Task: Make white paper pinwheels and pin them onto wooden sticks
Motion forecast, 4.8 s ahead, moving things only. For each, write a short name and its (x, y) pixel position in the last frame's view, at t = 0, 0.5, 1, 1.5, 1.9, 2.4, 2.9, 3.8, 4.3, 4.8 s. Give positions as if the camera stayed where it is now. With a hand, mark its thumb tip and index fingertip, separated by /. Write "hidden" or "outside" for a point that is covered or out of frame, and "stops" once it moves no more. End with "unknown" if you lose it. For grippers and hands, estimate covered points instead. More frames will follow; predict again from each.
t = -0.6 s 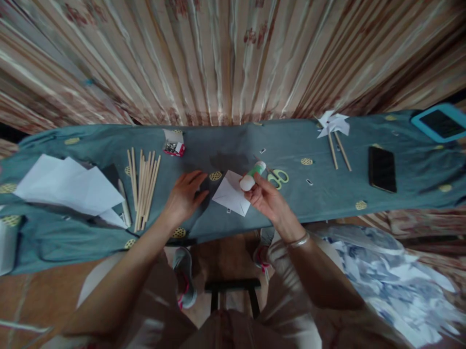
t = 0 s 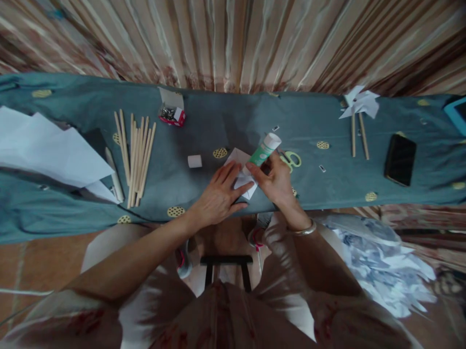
green and white glue stick: (264, 151) (258, 152) (261, 157) (258, 158) (256, 155) (256, 157) (254, 160) (256, 158) (254, 161) (252, 161)
right hand: (247, 164)/(257, 165) (243, 166)/(251, 162) (245, 170)/(253, 167) (243, 171)/(249, 166) (242, 170)/(248, 167) (243, 170)/(251, 169) (240, 174)/(249, 172) (242, 171)/(250, 168) (240, 175)/(248, 171) (239, 173)/(246, 169)

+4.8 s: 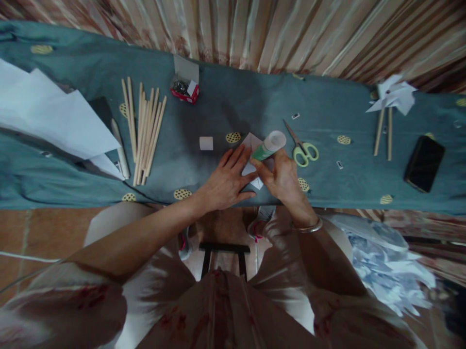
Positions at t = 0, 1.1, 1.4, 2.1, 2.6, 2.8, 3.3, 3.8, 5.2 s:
green and white glue stick: (268, 147) (268, 149) (271, 145) (273, 149) (276, 145) (311, 130) (294, 134) (268, 136) (249, 142)
white glue stick cap: (206, 143) (206, 143) (206, 143) (206, 143) (206, 143) (206, 143) (205, 143) (226, 145) (222, 150)
white paper square with diagonal cuts: (252, 161) (252, 161) (252, 161) (252, 161) (253, 161) (260, 161) (265, 165) stops
left hand: (256, 196)/(258, 173) (256, 196)/(259, 173) (256, 196)/(259, 173) (256, 196)/(259, 174) (255, 196)/(261, 173) (255, 196)/(264, 171) (210, 152)/(210, 135) (232, 154)/(230, 141) (238, 155)/(233, 140)
right hand: (253, 159)/(259, 157) (252, 162)/(260, 160) (253, 158)/(260, 156) (257, 162)/(262, 158) (257, 155)/(264, 154) (290, 132)/(288, 136) (293, 128)/(281, 134) (272, 133)/(268, 138) (249, 140)/(244, 142)

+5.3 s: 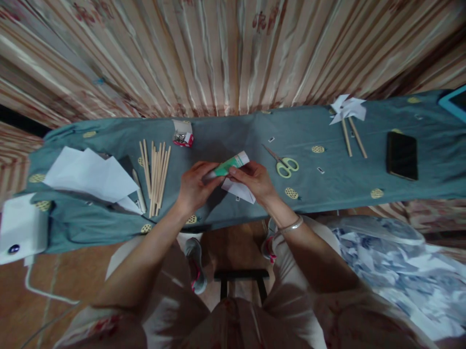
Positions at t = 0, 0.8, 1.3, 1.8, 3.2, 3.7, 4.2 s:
green and white glue stick: (229, 166) (200, 170) stops
white glue stick cap: (210, 175) (184, 180) stops
white paper square with diagonal cuts: (240, 187) (247, 183) (248, 181) (247, 180) (249, 189) stops
left hand: (223, 176)/(220, 168) (236, 205)/(241, 199) (243, 199)/(243, 196) (244, 199)/(244, 198) (246, 207)/(250, 205) stops
right hand: (232, 168)/(233, 167) (260, 192)/(250, 180) (262, 194)/(252, 179) (259, 200)/(252, 190) (254, 198)/(253, 200) (253, 199)/(252, 199) (254, 199)/(248, 196)

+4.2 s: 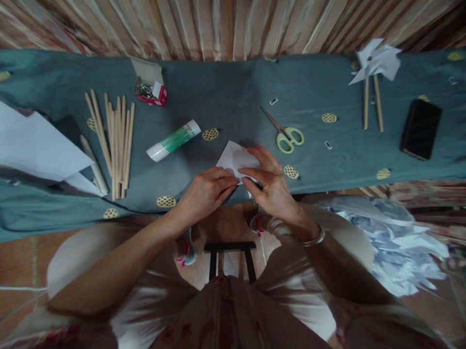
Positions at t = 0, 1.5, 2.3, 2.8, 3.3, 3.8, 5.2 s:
left hand: (236, 187)/(240, 186) (229, 185)/(231, 179) (233, 194)/(232, 194) (234, 198)/(241, 188) (236, 196)/(237, 193) stops
right hand: (246, 179)/(238, 175) (258, 176)/(246, 171) (252, 190)/(246, 183) (245, 183)/(243, 184) (244, 180)/(243, 184) (243, 180)/(243, 181) (242, 180)/(240, 180)

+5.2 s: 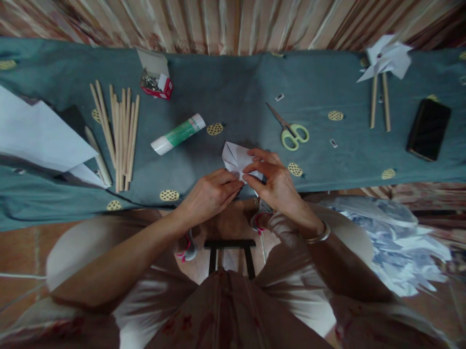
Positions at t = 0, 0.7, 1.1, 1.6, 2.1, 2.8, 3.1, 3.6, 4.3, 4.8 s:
left hand: (241, 190)/(241, 187) (240, 190)/(241, 189) (240, 190)/(242, 188) (236, 186)/(239, 183) (230, 182)/(233, 179) (232, 191)/(230, 191) (234, 194)/(234, 192) (236, 196)/(238, 193) stops
right hand: (245, 176)/(244, 176) (253, 180)/(236, 174) (256, 178)/(238, 174) (262, 163)/(252, 151) (261, 169)/(253, 168) (253, 187)/(250, 183) (249, 183)/(247, 185) (246, 179)/(244, 181) stops

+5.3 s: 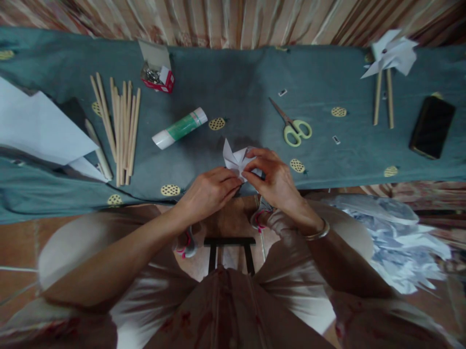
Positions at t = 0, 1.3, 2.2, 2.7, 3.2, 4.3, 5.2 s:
white paper square with diagonal cuts: (240, 165) (243, 163) (242, 165) (242, 159) (241, 156) (241, 151) (240, 151)
left hand: (239, 187)/(241, 186) (240, 187)/(242, 184) (226, 170)/(230, 169) (229, 169)/(233, 168) (232, 169)/(236, 168) (230, 162)/(227, 168) (230, 163)/(226, 168)
right hand: (245, 171)/(245, 176) (259, 171)/(242, 167) (260, 164)/(260, 172) (259, 167)/(249, 159) (240, 168)/(239, 171) (248, 167)/(239, 162) (248, 168)/(234, 161)

